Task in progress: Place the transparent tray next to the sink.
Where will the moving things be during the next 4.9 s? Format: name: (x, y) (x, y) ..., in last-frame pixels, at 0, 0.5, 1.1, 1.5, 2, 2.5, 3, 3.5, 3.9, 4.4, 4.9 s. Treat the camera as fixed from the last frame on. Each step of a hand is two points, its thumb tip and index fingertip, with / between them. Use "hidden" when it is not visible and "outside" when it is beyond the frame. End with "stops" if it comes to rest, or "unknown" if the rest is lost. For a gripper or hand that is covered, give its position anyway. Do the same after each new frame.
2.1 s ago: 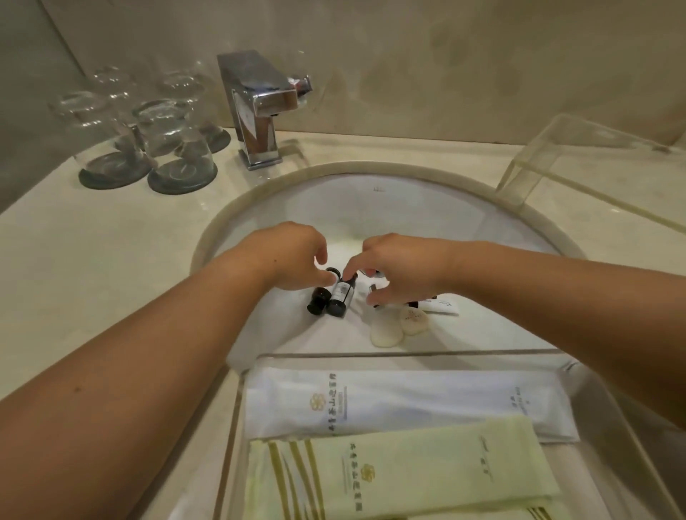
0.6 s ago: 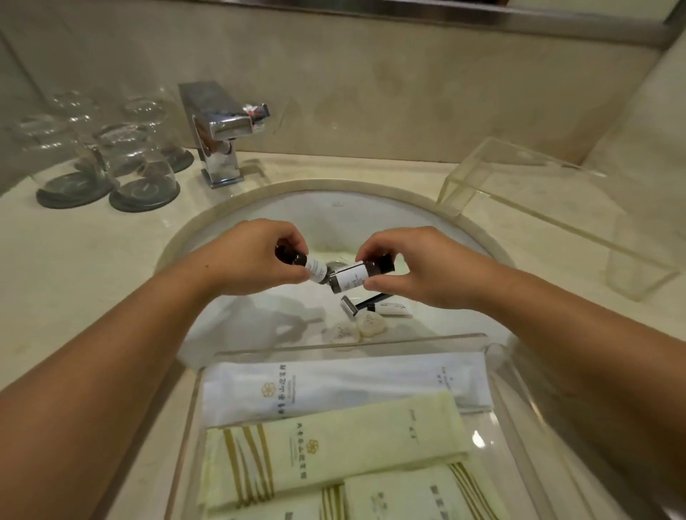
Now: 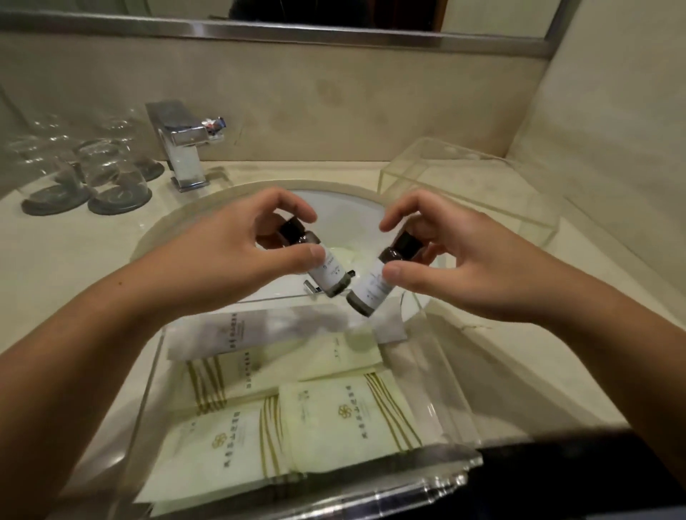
small dark bottle with white label: (318, 258) (390, 373) (385, 380) (392, 402) (393, 402) (392, 398) (405, 409) stops
small dark bottle with white label: (382, 277) (431, 372) (425, 379) (428, 398) (428, 398) (425, 394) (417, 373) stops
left hand: (326, 250)/(320, 222) (439, 373)/(401, 324) (357, 485)/(362, 392) (349, 495)/(355, 425) (342, 493)/(351, 426) (296, 385)/(315, 374) (308, 360)/(318, 345) (265, 248)/(272, 253) (293, 289)/(299, 276) (301, 325)/(316, 302) (301, 327)/(305, 307)
right hand: (386, 272)/(382, 239) (411, 354)/(383, 326) (415, 417)/(377, 321) (412, 476)/(365, 370) (400, 473)/(363, 373) (394, 471)/(362, 375) (364, 361)/(345, 315) (351, 246)/(342, 246) (334, 291)/(329, 282) (334, 311)/(313, 298) (323, 317)/(318, 296)

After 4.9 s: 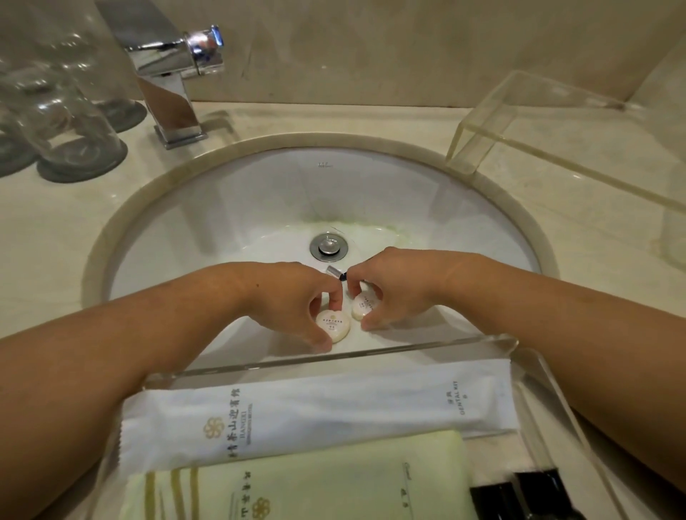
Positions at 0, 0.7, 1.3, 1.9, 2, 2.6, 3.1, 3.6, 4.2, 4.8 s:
heart-shaped wrapped soap: (332, 324) (324, 293) (305, 302) outside outside outside outside outside stops
heart-shaped wrapped soap: (366, 306) (368, 275) (374, 283) outside outside outside outside outside stops
left hand: (332, 347)/(337, 315) (330, 312)/(327, 285) (314, 352)/(317, 291) outside outside outside unknown
right hand: (360, 329)/(353, 297) (364, 292)/(364, 266) (359, 325)/(359, 274) unknown

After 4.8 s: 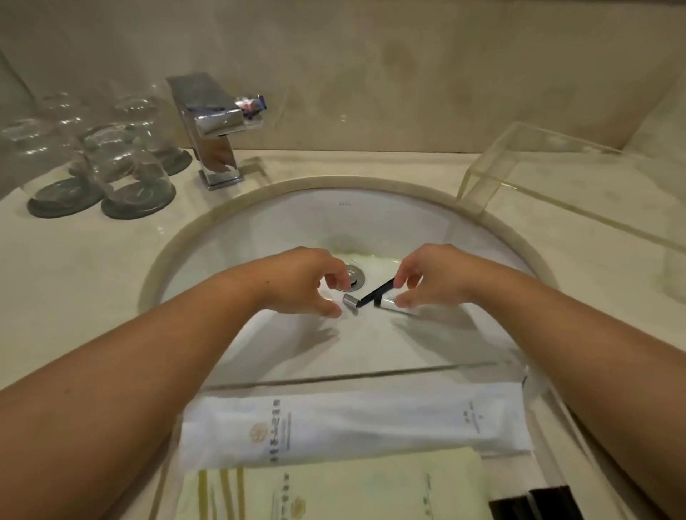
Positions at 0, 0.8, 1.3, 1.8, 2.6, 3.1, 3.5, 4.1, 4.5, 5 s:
dark disposable razor: (372, 295) (364, 281) (356, 269) (351, 256) outside outside outside outside outside outside
small white tube with black cap: (394, 305) (395, 279) (390, 259) (403, 250) (393, 506) outside outside outside outside outside
left hand: (343, 311)/(347, 287) (349, 270)/(362, 279) (354, 272)/(353, 267) (336, 247)/(340, 248) outside outside outside outside unknown
right hand: (394, 300)/(394, 286) (398, 284)/(402, 284) (395, 267)/(397, 264) (406, 261)/(402, 250) outside outside outside outside outside/(531, 504) unknown

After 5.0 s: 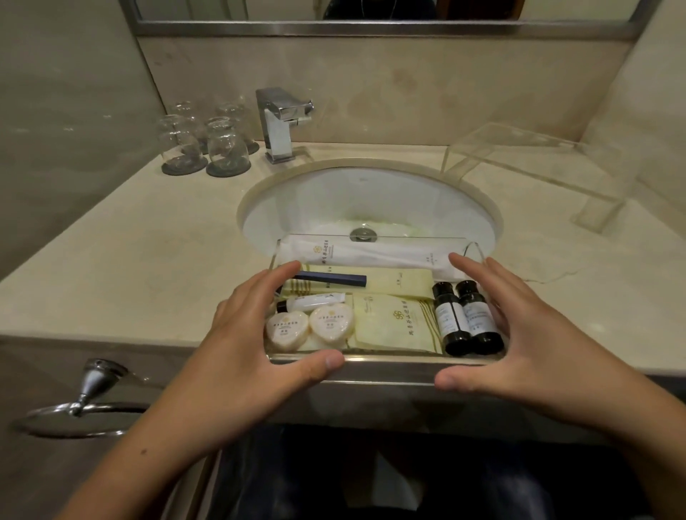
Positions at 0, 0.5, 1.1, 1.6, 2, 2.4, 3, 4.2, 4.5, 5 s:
small dark bottle with white label: (450, 318) (509, 283) (536, 257) (535, 246) (537, 239) (546, 233) (552, 222) (572, 193) (573, 189) (586, 187)
small dark bottle with white label: (479, 317) (538, 287) (561, 263) (557, 253) (557, 246) (567, 242) hidden (598, 191) (594, 194) (606, 191)
heart-shaped wrapped soap: (287, 329) hidden hidden hidden hidden (455, 181) hidden (483, 152) (487, 149) (499, 159)
heart-shaped wrapped soap: (331, 323) (413, 251) (460, 209) (464, 196) (469, 189) (474, 186) (483, 174) (505, 156) (509, 154) (522, 161)
dark disposable razor: (325, 278) (411, 219) (470, 189) (476, 177) (481, 170) (484, 167) (490, 160) (508, 145) (512, 142) (518, 147)
small white tube with black cap: (312, 302) (381, 233) (433, 204) (465, 186) (471, 179) (470, 175) (475, 167) (496, 150) (500, 148) (510, 155)
transparent tray of toiletry packets: (381, 300) (444, 257) (492, 233) (496, 222) (502, 214) (507, 208) (513, 194) (523, 175) (525, 172) (534, 176)
clear acrylic tray cover: (538, 172) (538, 172) (538, 172) (538, 172) (538, 172) (538, 172) (538, 172) (539, 156) (541, 155) (548, 160)
left hand: (335, 369)/(301, 258) (424, 220)/(402, 194) (472, 165)/(462, 169) (471, 153)/(467, 158) (474, 144)/(470, 152) (459, 143)/(469, 153) (469, 169)/(467, 156) (485, 158)/(467, 136) (469, 155)/(464, 135) (467, 162)/(469, 149)
right hand: (438, 397)/(448, 244) (491, 315)/(533, 206) (514, 256)/(565, 194) (510, 237)/(563, 183) (509, 226)/(572, 178) (520, 219)/(570, 183) (528, 203)/(548, 177) (553, 182)/(577, 163) (559, 186)/(603, 166) (591, 176)/(595, 183)

